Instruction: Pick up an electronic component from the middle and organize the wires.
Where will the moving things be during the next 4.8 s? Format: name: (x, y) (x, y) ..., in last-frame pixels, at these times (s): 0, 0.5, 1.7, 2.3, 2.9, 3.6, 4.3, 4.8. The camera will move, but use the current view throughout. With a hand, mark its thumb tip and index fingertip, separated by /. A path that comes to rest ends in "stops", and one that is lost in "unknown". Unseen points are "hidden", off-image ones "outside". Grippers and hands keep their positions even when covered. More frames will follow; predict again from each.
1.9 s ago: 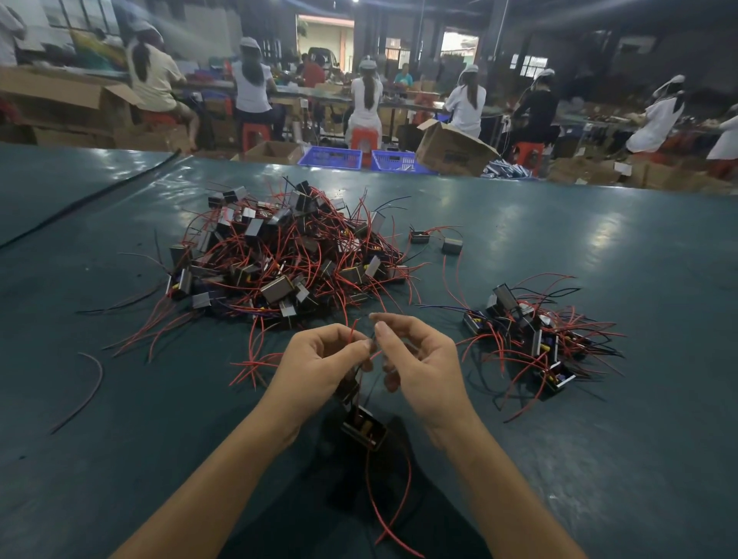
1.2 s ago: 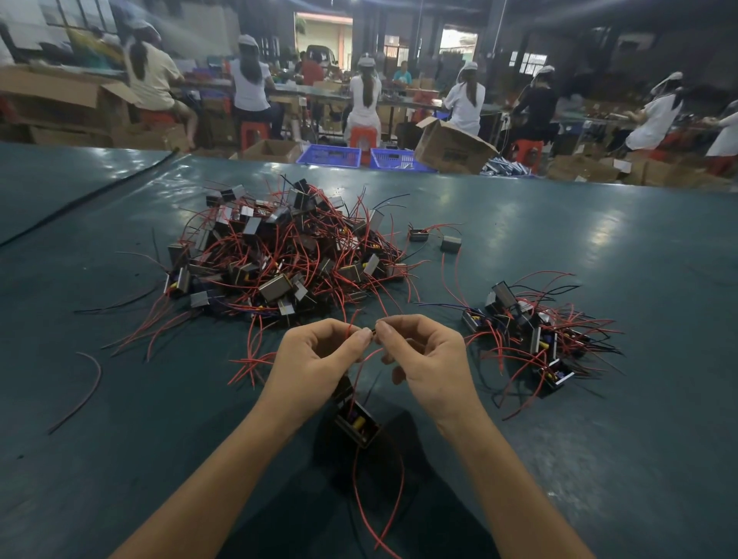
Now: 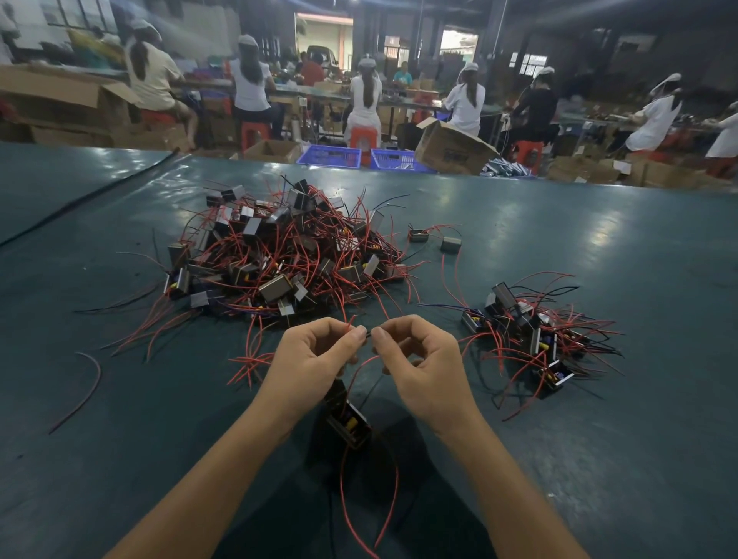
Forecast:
black module with red and black wires: (348, 424) (347, 424) (350, 422) (391, 394) (391, 392) (395, 392) (396, 394) (378, 416)
black module with red and black wires: (336, 393) (337, 402) (337, 389) (332, 359) (291, 376) (239, 398) stops
black module with red and black wires: hidden hidden hidden hidden (334, 346) (324, 411) (309, 443) (321, 419)
left hand: (364, 328)/(367, 345) (367, 338)/(369, 347) (362, 336)/(365, 343) (319, 299)/(325, 305) (327, 321)/(292, 374) (349, 345)/(334, 355) (365, 359)/(369, 370) (360, 331)/(359, 330)
right hand: (371, 331)/(372, 337) (372, 338)/(372, 350) (387, 323)/(385, 334) (427, 303)/(419, 309) (435, 302)/(427, 307) (440, 300)/(431, 307) (433, 299)/(424, 308) (381, 320)/(378, 319)

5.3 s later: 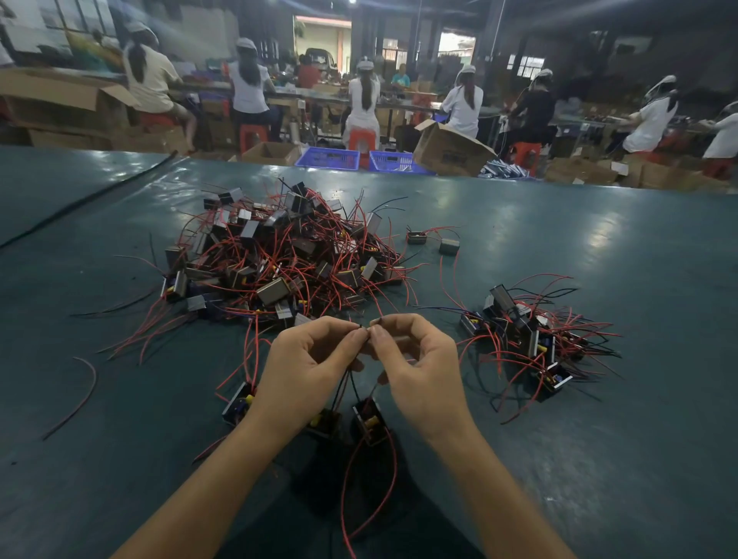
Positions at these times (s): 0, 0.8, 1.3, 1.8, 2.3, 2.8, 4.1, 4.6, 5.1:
black module with red and black wires: (369, 421) (352, 408) (353, 409) (352, 409) (355, 415) (352, 412) (351, 413) (352, 419) (349, 420)
left hand: (364, 334)/(370, 334) (364, 334)/(378, 341) (371, 344)/(380, 358) (370, 349)/(378, 356) (388, 363)/(384, 370) (378, 352)/(384, 360) (376, 357)/(384, 365) (385, 370)/(388, 380) (364, 344)/(375, 355)
right hand: (371, 328)/(371, 328) (372, 328)/(363, 311) (380, 328)/(371, 331) (386, 337)/(388, 348) (360, 336)/(360, 334) (381, 341)/(385, 354) (370, 343)/(374, 347) (372, 361)/(377, 357) (378, 332)/(372, 337)

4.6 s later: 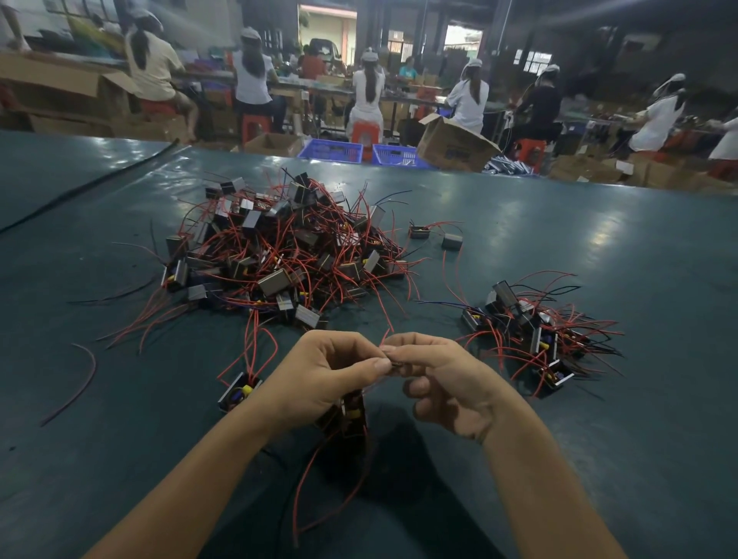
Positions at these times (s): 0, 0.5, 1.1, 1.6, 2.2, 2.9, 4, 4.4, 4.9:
black module with red and black wires: (353, 411) (350, 413) (339, 413) (336, 408) (330, 412) (330, 412) (329, 405) (331, 403) (379, 408)
black module with red and black wires: (330, 418) (318, 410) (316, 422) (305, 411) (306, 416) (305, 422) (298, 414) stops
left hand: (387, 363)/(390, 373) (366, 337)/(377, 348) (372, 343)/(378, 351) (368, 339)/(370, 351) (372, 340)/(373, 352) (368, 348)/(370, 351) (336, 305)/(350, 334) (331, 337)/(325, 335) (333, 323)/(336, 326)
right hand: (373, 353)/(378, 349) (380, 325)/(374, 330) (378, 333)/(385, 358) (373, 336)/(377, 350) (374, 335)/(369, 344) (371, 335)/(373, 349) (399, 336)/(390, 345) (377, 335)/(373, 330) (404, 314)/(414, 303)

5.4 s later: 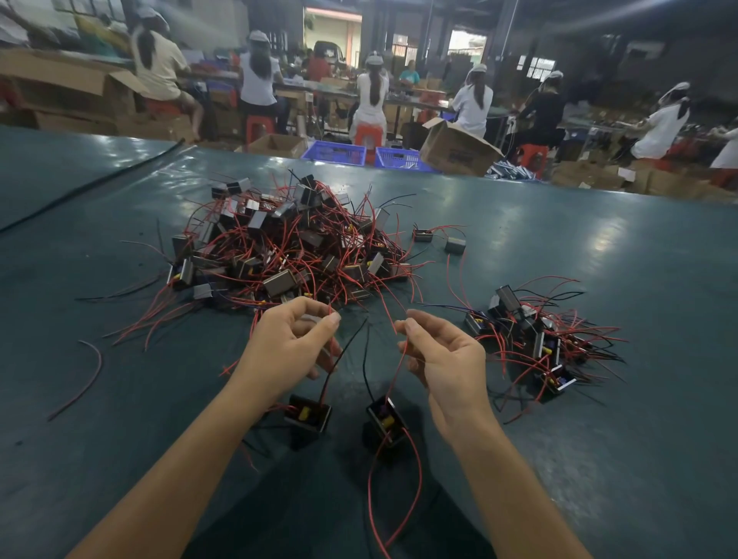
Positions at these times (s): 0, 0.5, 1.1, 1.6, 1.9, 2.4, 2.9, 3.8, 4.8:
black module with red and black wires: (386, 421) (379, 439) (379, 441) (382, 448) (380, 444) (380, 446) (383, 443) (385, 425) (403, 431)
black module with red and black wires: (307, 414) (304, 423) (306, 425) (304, 425) (307, 426) (308, 422) (320, 421) (340, 411) (347, 416)
left hand: (333, 313)/(335, 321) (363, 329)/(367, 336) (360, 328)/(381, 330) (365, 320)/(374, 340) (363, 322)/(377, 339) (354, 329)/(360, 326) (359, 325)/(355, 327) (353, 320)/(359, 331) (352, 340)/(370, 323)
right hand: (405, 323)/(403, 314) (370, 336)/(369, 325) (368, 337)/(366, 328) (361, 338)/(374, 330) (359, 342)/(352, 337) (354, 338)/(348, 345) (354, 337)/(352, 342) (365, 335)/(358, 336) (365, 340)/(362, 350)

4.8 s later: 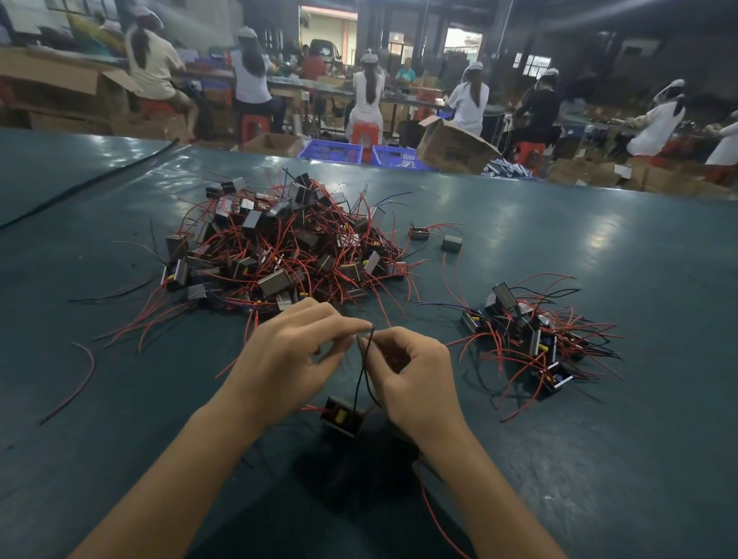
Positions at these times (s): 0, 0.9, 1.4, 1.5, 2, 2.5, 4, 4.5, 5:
black module with red and black wires: (343, 416) (342, 416) (343, 414) (344, 411) (358, 413) (358, 412) (358, 412) (359, 408) (361, 407)
left hand: (347, 340)/(365, 323) (347, 338)/(351, 339) (343, 329)/(350, 345) (341, 327)/(350, 345) (349, 337)/(355, 339) (354, 331)/(356, 323) (352, 329)/(351, 303) (356, 337)/(358, 317) (352, 335)/(349, 336)
right hand: (361, 340)/(358, 350) (360, 339)/(356, 338) (361, 338)/(355, 340) (361, 340)/(356, 342) (362, 341)/(359, 340) (357, 334)/(356, 343) (351, 338)/(342, 338) (360, 334)/(356, 344) (352, 337)/(348, 341)

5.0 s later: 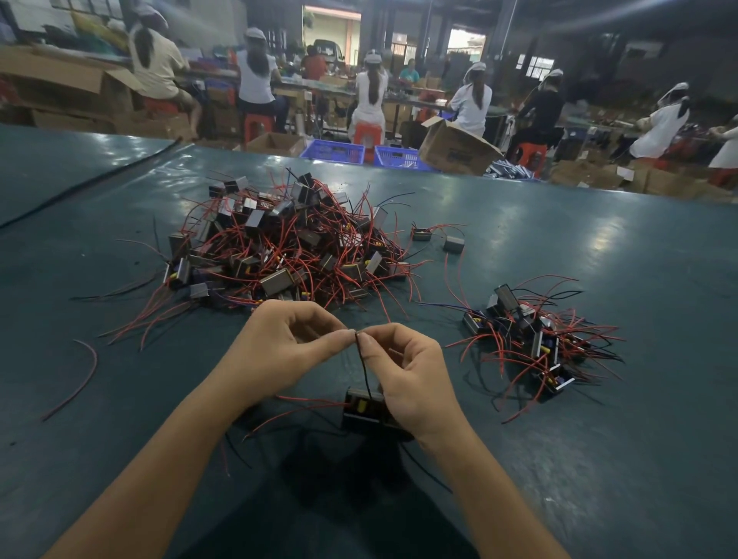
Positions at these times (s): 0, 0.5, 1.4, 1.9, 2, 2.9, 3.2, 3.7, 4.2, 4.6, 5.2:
black module with red and black wires: (363, 407) (359, 398) (363, 394) (364, 390) (370, 398) stops
left hand: (355, 335)/(352, 336) (349, 340)/(337, 356) (349, 321)/(336, 347) (361, 310)/(350, 349) (366, 318)/(360, 331) (363, 321)/(362, 324) (355, 325)/(354, 340) (345, 303)/(345, 335) (363, 328)/(366, 326) (354, 322)/(355, 343) (360, 321)/(361, 336)
right hand: (355, 337)/(351, 341) (351, 342)/(347, 344) (356, 339)/(352, 341) (362, 333)/(358, 337) (368, 328)/(362, 338) (369, 328)/(364, 341) (363, 330)/(360, 341) (363, 330)/(360, 341) (368, 330)/(361, 339) (360, 335)/(357, 345) (366, 331)/(362, 342)

